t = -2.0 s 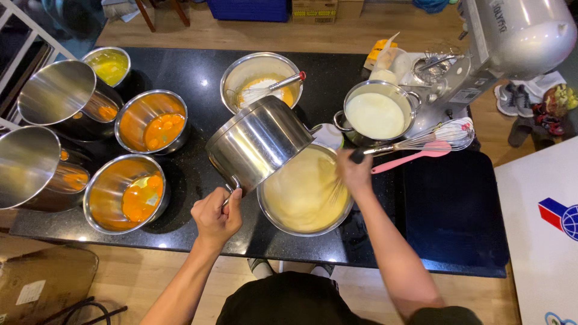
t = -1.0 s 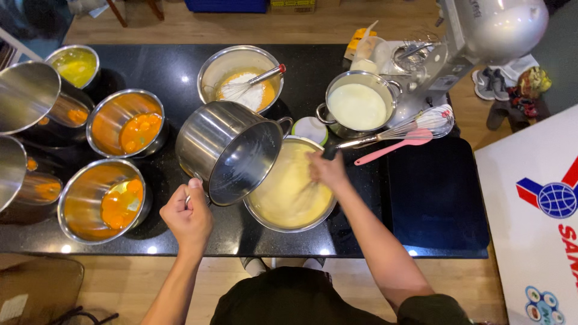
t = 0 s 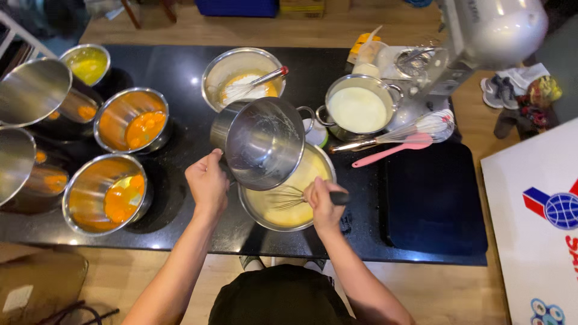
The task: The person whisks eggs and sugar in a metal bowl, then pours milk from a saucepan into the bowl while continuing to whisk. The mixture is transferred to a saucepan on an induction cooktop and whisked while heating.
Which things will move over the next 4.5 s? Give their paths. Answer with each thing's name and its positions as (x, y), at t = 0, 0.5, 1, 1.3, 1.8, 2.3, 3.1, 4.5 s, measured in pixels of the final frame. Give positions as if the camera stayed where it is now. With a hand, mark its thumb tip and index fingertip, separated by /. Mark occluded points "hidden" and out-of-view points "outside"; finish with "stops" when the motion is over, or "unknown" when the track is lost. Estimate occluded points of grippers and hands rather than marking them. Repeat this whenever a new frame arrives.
two-handled steel saucepan: (258, 143) (389, 131) (452, 176) (448, 179) (456, 178) stops
black-handled whisk: (303, 197) (305, 202) (295, 196) (312, 184) (312, 167) (316, 168) (334, 182) (333, 182)
left hand: (216, 148)/(219, 169) (333, 116)/(332, 124) (404, 151)/(402, 155) (404, 151)/(394, 155) (266, 167)/(261, 163) (245, 192)/(246, 187) (246, 187)/(247, 179) (255, 191)/(247, 184)
right hand: (318, 179)/(317, 200) (306, 199)/(311, 210) (301, 197)/(307, 210) (312, 179)/(317, 193) (323, 154)/(328, 164) (320, 154)/(325, 166) (319, 158)/(325, 170) (337, 160)/(344, 174)

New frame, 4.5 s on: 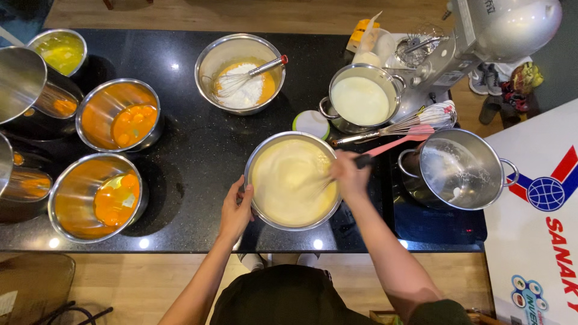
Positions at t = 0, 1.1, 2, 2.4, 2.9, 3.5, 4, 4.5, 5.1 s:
black-handled whisk: (331, 176) (381, 213) (462, 187) (447, 189) stops
wide steel mixing bowl: (294, 181) (326, 199) (338, 203) (338, 203) (338, 203) (318, 195) (320, 191) (341, 154) (369, 138)
pink silicone spatula: (403, 140) (403, 140) (402, 143) (414, 139) (395, 142) (319, 141) (329, 118) (394, 60) (441, 45)
left hand: (251, 186)/(242, 177) (290, 203)/(281, 197) (374, 158)/(371, 150) (378, 148)/(376, 142) (353, 166)/(350, 168) (284, 229)/(285, 232) (294, 226)/(304, 226) (305, 181)/(321, 196) (335, 157)/(345, 163)
right hand: (336, 154)/(344, 169) (454, 220)/(449, 240) (476, 201)/(463, 212) (453, 232)/(439, 231) (392, 201)/(373, 205) (338, 149)/(341, 148) (346, 135)/(346, 139) (399, 85)/(396, 97) (443, 71)/(434, 85)

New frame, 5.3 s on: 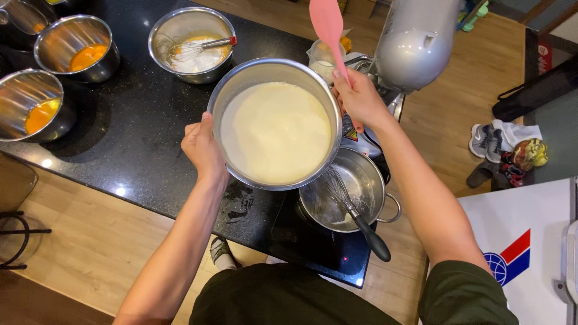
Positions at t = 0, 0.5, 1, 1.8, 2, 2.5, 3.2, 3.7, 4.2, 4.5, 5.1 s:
wide steel mixing bowl: (275, 124) (279, 123) (284, 123) (293, 121) (294, 122) (297, 122) (300, 118) (305, 115) (313, 115) (325, 122) (371, 128)
pink silicone spatula: (333, 42) (342, 50) (349, 53) (365, 60) (368, 61) (372, 67) (379, 68) (384, 71) (403, 84) (428, 106) (509, 166)
left hand: (208, 115)/(221, 126) (216, 109)/(227, 128) (223, 108)/(231, 128) (235, 102)/(236, 126) (238, 102)/(237, 127) (242, 102)/(238, 128) (247, 99)/(239, 128) (262, 99)/(250, 127) (287, 108)/(265, 138) (306, 129)/(277, 155) (339, 178)/(310, 175)
right hand: (335, 73)/(333, 89) (344, 80)/(341, 96) (351, 84)/(346, 98) (366, 89)/(359, 101) (369, 92)/(363, 105) (374, 96)/(367, 110) (380, 98)/(371, 109) (385, 102)/(372, 108) (394, 116)/(378, 116) (409, 134)/(395, 125) (462, 178)/(442, 178)

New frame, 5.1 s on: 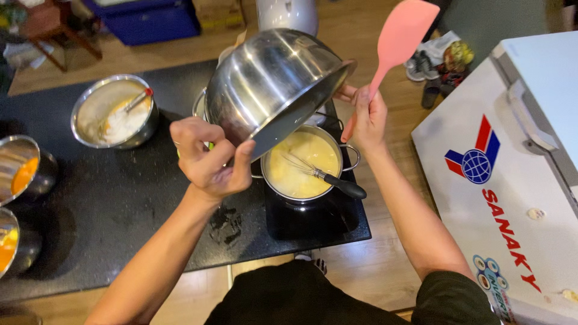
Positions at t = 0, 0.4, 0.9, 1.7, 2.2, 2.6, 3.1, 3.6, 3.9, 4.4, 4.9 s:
wide steel mixing bowl: (275, 92) (265, 111) (285, 120) (288, 126) (284, 123) (278, 127) (271, 116) (277, 110) (279, 106) (268, 100) (283, 109)
pink silicone spatula: (388, 60) (363, 70) (295, 107) (298, 56) (281, 108) (303, 135) (269, 153) (272, 143) (255, 69) (260, 43) (267, 64)
left hand: (255, 139)/(231, 151) (237, 123)/(220, 138) (254, 94)/(241, 125) (253, 113)/(242, 146) (243, 109)/(235, 143) (230, 120)/(225, 152) (207, 113)/(201, 144) (210, 106)/(204, 135) (206, 103)/(204, 131) (189, 104)/(198, 124) (214, 103)/(214, 129)
right hand: (364, 89)/(353, 99) (343, 101)/(338, 105) (338, 106)/(340, 96) (350, 76)/(352, 70) (329, 100)/(326, 99) (331, 121)/(328, 115) (284, 146)/(275, 141) (302, 118)/(278, 120) (297, 68)/(294, 60) (304, 51)/(292, 36) (297, 71)/(287, 61)

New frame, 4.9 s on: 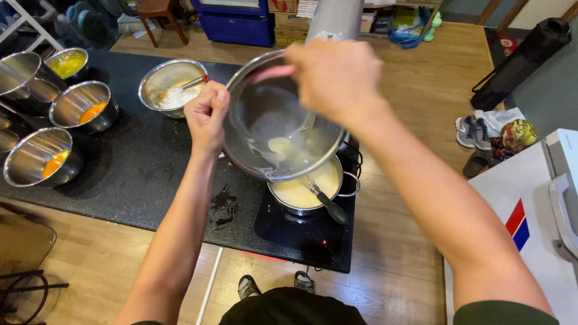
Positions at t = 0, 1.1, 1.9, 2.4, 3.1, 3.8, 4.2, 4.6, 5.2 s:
wide steel mixing bowl: (283, 115) (284, 112) (282, 121) (281, 116) (281, 126) (277, 129) (280, 120) (273, 111) (271, 116)
pink silicone spatula: (275, 72) hidden (267, 130) (268, 123) (286, 122) (294, 101) (287, 124) (295, 122) (303, 101)
left hand: (224, 92)/(220, 114) (238, 94)/(221, 117) (247, 102)/(228, 125) (248, 108)/(227, 129) (242, 116)/(223, 139) (245, 116)/(226, 138) (240, 104)/(223, 131) (233, 100)/(219, 128) (243, 103)/(226, 131)
right hand: (298, 84)/(292, 74) (283, 107)/(285, 97) (290, 127)/(289, 118) (296, 127)/(293, 114) (307, 125)/(303, 118) (320, 106)/(322, 103) (310, 126)/(311, 124) (320, 135)/(319, 133) (323, 117)/(320, 114)

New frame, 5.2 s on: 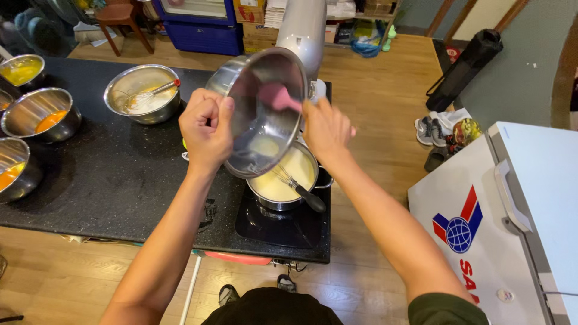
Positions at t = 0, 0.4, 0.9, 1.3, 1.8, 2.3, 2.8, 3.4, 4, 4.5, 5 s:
wide steel mixing bowl: (257, 112) (261, 114) (263, 115) (265, 110) (268, 118) (257, 113) (257, 114) (255, 113) (262, 121) (265, 111) (267, 113)
pink silicone spatula: (285, 100) (273, 115) (272, 136) (291, 104) (254, 112) (268, 119) (272, 136) (255, 120) (282, 132) (292, 125) (276, 132)
left hand: (230, 99)/(213, 126) (229, 101)/(214, 127) (232, 108)/(217, 131) (229, 106)/(215, 131) (220, 100)/(211, 125) (206, 97)/(201, 124) (197, 99)/(204, 118) (201, 96)/(198, 123) (236, 112)/(220, 135) (239, 114)/(222, 139) (247, 119)/(230, 141)
right hand: (305, 115)/(302, 113) (296, 125)/(301, 125) (300, 148)/(300, 144) (315, 126)/(317, 126) (284, 114)/(278, 110) (294, 128)/(290, 122) (296, 141)/(291, 133) (285, 124)/(282, 117) (306, 142)/(308, 140) (316, 137)/(319, 135) (300, 142)/(301, 138)

